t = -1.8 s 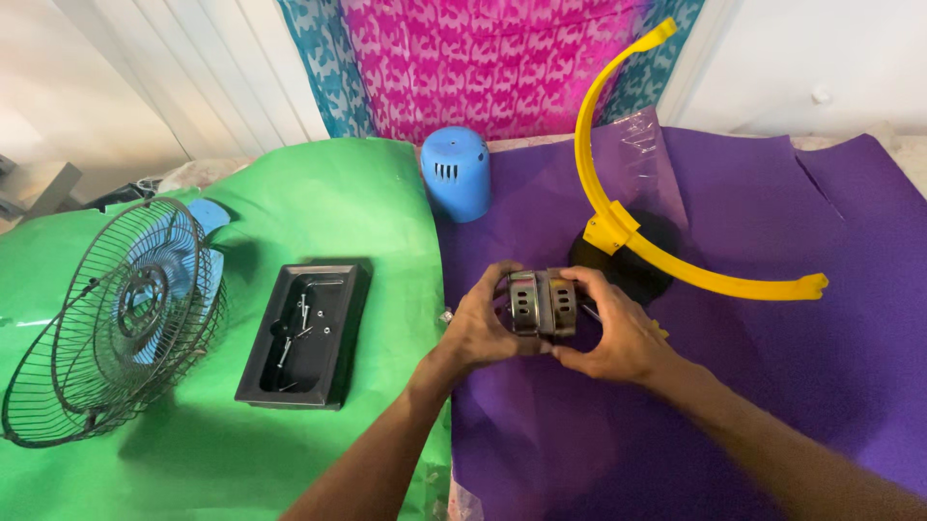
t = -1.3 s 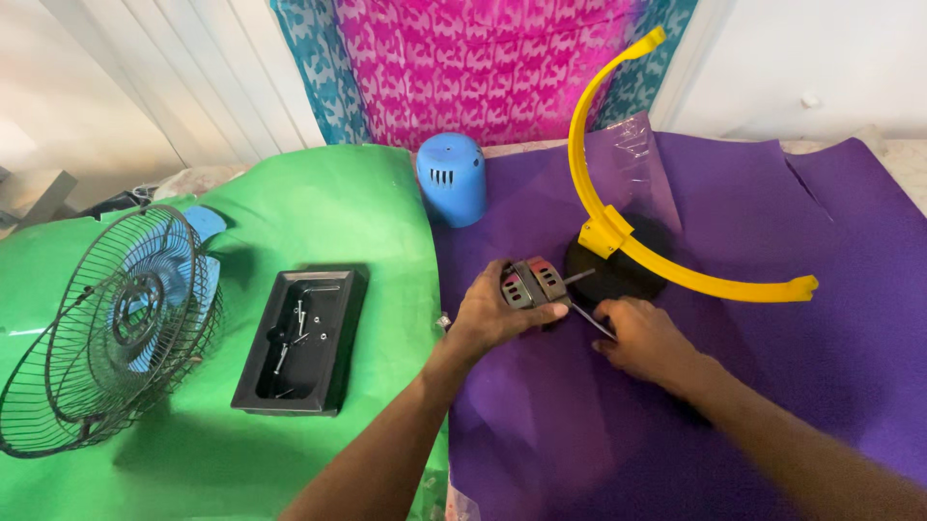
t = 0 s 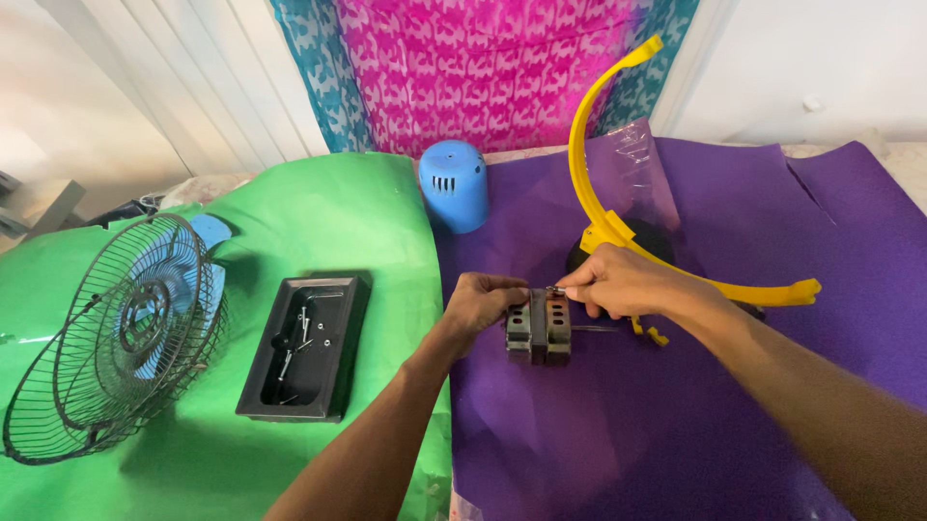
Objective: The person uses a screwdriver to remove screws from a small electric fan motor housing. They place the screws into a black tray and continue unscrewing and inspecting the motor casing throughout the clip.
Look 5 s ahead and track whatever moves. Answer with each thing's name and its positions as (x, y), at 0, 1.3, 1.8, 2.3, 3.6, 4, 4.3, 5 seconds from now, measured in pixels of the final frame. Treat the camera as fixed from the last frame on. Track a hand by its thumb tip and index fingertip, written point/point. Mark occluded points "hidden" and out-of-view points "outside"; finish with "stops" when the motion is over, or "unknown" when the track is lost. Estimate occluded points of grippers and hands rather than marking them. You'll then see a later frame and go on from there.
black-handled screwdriver: (663, 301) (657, 298) (662, 267) (650, 301) (665, 290) (666, 294) (649, 309) (664, 295)
left hand: (524, 293)/(526, 289) (526, 290)/(526, 285) (523, 287)/(520, 292) (521, 290)/(522, 286) (519, 289)/(516, 299) (522, 288)/(511, 302) (521, 293)/(522, 290) (520, 282)/(518, 309)

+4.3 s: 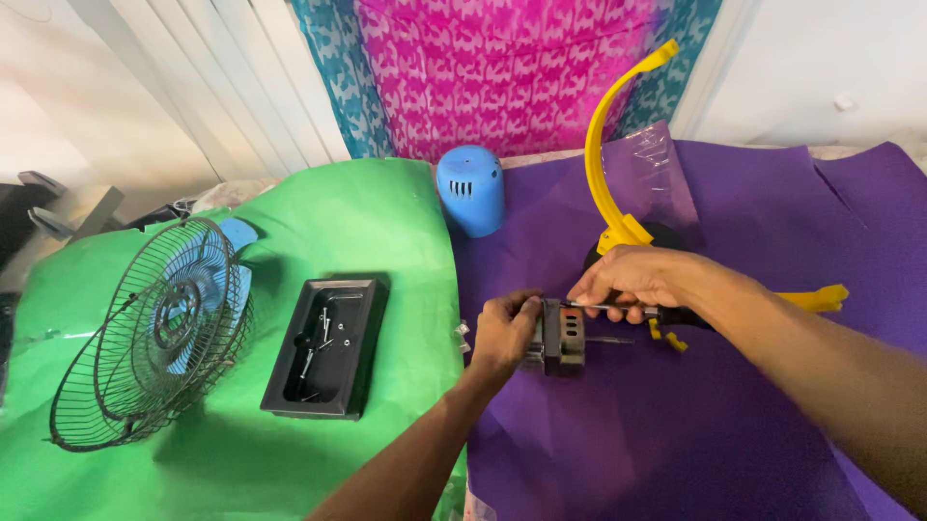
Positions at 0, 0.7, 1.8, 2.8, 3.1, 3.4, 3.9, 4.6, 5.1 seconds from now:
black-handled screwdriver: (666, 313) (681, 298) (681, 323) (669, 322) (682, 313) (685, 295) (687, 303) (684, 310) (684, 283)
left hand: (535, 296)/(536, 293) (534, 285)/(532, 311) (533, 294)/(535, 300) (538, 299)/(539, 296) (539, 293)/(535, 309) (539, 287)/(531, 308) (542, 293)/(544, 303) (536, 293)/(540, 295) (542, 288)/(539, 297)

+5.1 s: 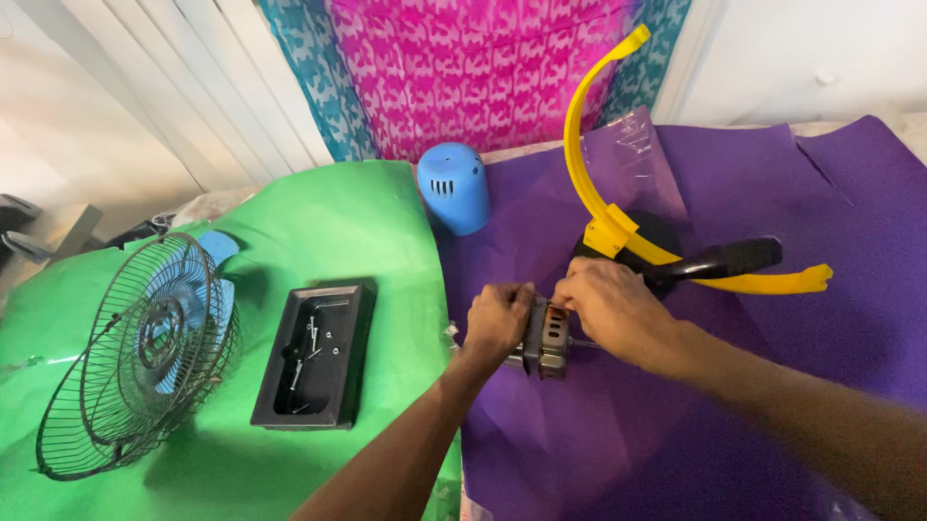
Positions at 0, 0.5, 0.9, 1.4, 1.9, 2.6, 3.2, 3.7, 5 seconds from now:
black-handled screwdriver: (671, 272) (661, 311) (669, 285) (670, 298) (677, 287) (671, 298) (670, 309) (674, 294) (674, 296)

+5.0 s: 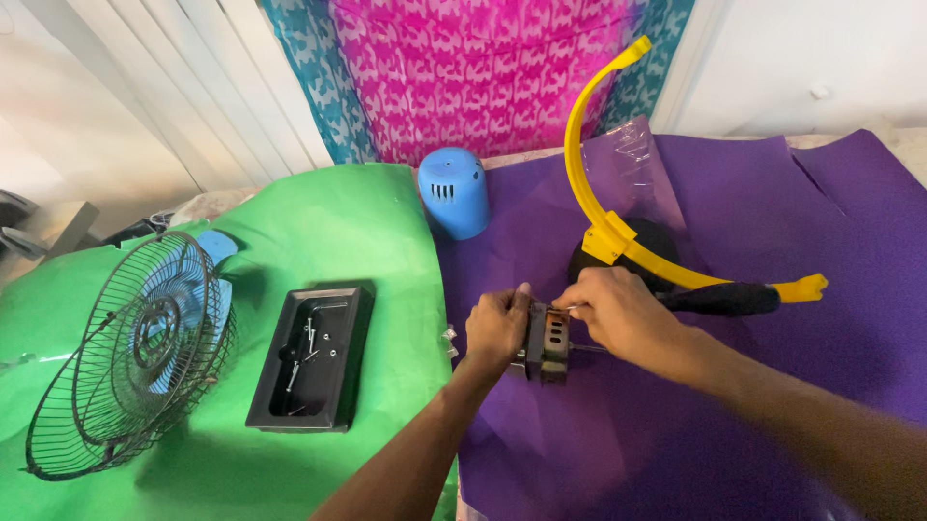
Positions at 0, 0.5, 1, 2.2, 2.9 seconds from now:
black-handled screwdriver: (671, 301) (670, 309) (674, 316) (674, 317) (667, 332)

